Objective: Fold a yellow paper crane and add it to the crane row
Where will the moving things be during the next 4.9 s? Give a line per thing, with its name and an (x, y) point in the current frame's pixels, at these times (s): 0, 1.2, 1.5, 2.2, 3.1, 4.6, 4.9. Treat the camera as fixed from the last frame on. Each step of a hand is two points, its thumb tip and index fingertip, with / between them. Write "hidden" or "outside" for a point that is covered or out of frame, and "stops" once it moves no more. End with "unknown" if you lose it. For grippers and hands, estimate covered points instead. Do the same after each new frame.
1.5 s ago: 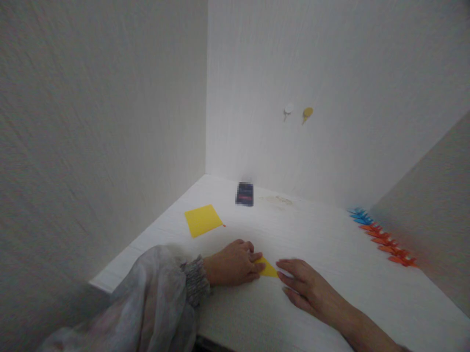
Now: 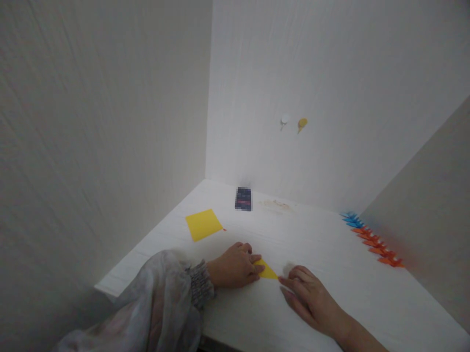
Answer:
folded yellow origami paper: (266, 271) (256, 259) (258, 258) (260, 256) (265, 244) stops
left hand: (260, 279)/(264, 271) (259, 261)/(257, 250) (264, 254)/(262, 242) (261, 239)/(257, 235) (263, 244)/(259, 243) (266, 250)/(262, 249) (266, 249)/(262, 249)
right hand: (290, 294)/(280, 284) (258, 262)/(259, 267) (259, 260)/(257, 263) (260, 258)/(258, 264) (265, 252)/(262, 250) stops

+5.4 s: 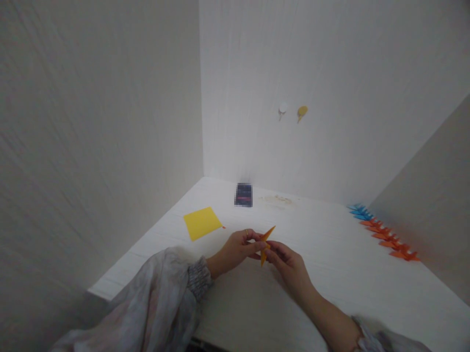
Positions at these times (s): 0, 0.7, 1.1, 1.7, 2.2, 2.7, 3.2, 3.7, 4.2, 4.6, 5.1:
folded yellow origami paper: (265, 242) (266, 242) (269, 243) (276, 247) (274, 253) (275, 262) (275, 262) (271, 256) (268, 255) stops
left hand: (267, 245)/(264, 244) (266, 248)/(262, 244) (265, 246)/(255, 235) (272, 254)/(272, 243) (266, 239)/(268, 246) (267, 246)/(269, 254) (268, 247)/(269, 251) (266, 242)/(268, 245) (265, 242)/(267, 243) (268, 248)/(266, 244) (267, 250)/(266, 250)
right hand: (267, 250)/(262, 244) (266, 252)/(262, 244) (270, 252)/(264, 243) (274, 251)/(269, 238) (274, 258)/(264, 243) (273, 260)/(266, 251) (272, 258)/(266, 251) (274, 252)/(271, 246) (276, 242)/(269, 244) (270, 247)/(269, 248) (271, 247)/(270, 249)

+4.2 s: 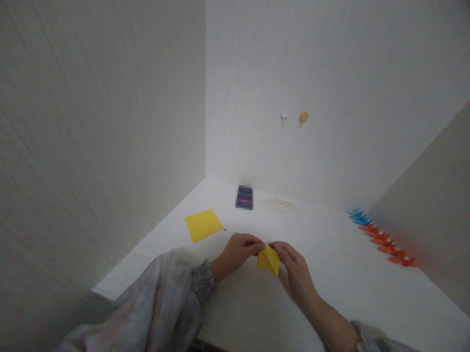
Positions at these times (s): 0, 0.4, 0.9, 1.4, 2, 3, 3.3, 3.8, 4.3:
left hand: (265, 246)/(267, 247) (269, 252)/(266, 247) (268, 253)/(266, 253) (267, 253)/(268, 256) (268, 260)/(269, 255) (266, 248)/(263, 251) (262, 243)/(260, 248) (265, 249)/(262, 246) (266, 249)/(264, 247)
right hand: (277, 247)/(270, 248) (270, 251)/(269, 252) (271, 251)/(270, 253) (271, 250)/(269, 255) (272, 250)/(270, 253) (267, 252)/(266, 256) (268, 252)/(267, 255) (269, 251)/(268, 253) (272, 249)/(269, 255)

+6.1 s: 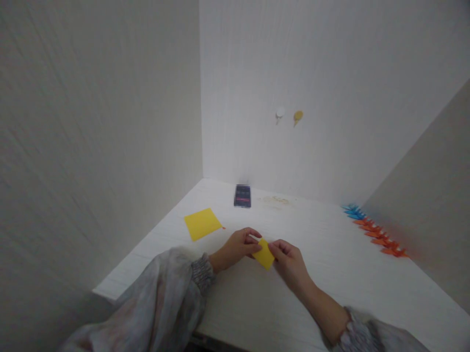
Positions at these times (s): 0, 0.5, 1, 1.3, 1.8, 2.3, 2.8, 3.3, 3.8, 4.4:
folded yellow origami paper: (264, 254) (264, 268) (262, 262) (262, 265) (260, 262) (261, 258) (261, 259) (262, 262) stops
left hand: (264, 248)/(261, 238) (268, 260)/(261, 240) (258, 259)/(258, 242) (260, 260)/(267, 265) (262, 272)/(269, 269) (258, 276)/(267, 274) (252, 279)/(266, 276) (253, 278)/(265, 276) (251, 279)/(266, 275) (251, 262)/(266, 262)
right hand: (269, 244)/(268, 252) (264, 249)/(266, 256) (261, 246)/(261, 251) (261, 247)/(261, 250) (261, 249)/(260, 249) (262, 251)/(260, 247) (267, 253)/(262, 247) (265, 255)/(258, 252) (266, 255)/(256, 246) (267, 256)/(257, 246)

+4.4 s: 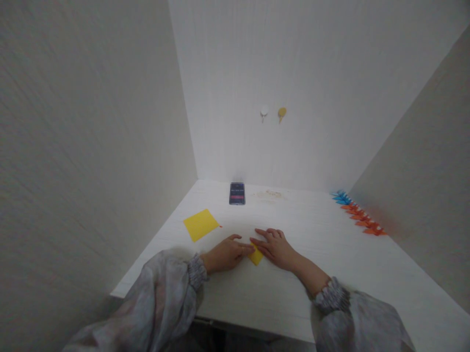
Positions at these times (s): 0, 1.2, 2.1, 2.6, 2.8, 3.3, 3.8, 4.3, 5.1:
left hand: (245, 255)/(259, 253) (252, 261)/(259, 257) (252, 252)/(254, 254) stops
right hand: (260, 248)/(251, 240) (260, 245)/(256, 243) (259, 260)/(257, 257) (261, 256)/(260, 258) (262, 256)/(261, 258) stops

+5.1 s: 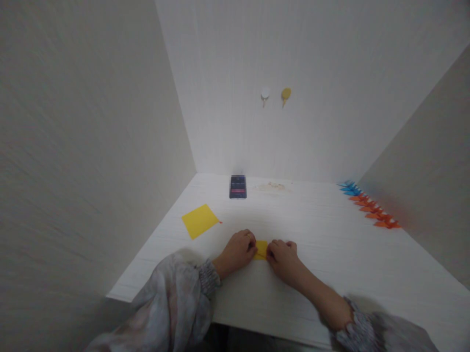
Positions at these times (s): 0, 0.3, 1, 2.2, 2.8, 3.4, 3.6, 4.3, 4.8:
left hand: (255, 249)/(255, 248) (254, 249)/(254, 247) (254, 248)/(256, 246) (262, 253)/(255, 247) stops
right hand: (271, 252)/(268, 256) (270, 252)/(268, 256) (272, 253)/(269, 256) (273, 255)/(270, 258) (273, 259)/(271, 262) (276, 265)/(270, 266) (278, 264)/(271, 265) (282, 271)/(270, 262) (282, 272)/(270, 264)

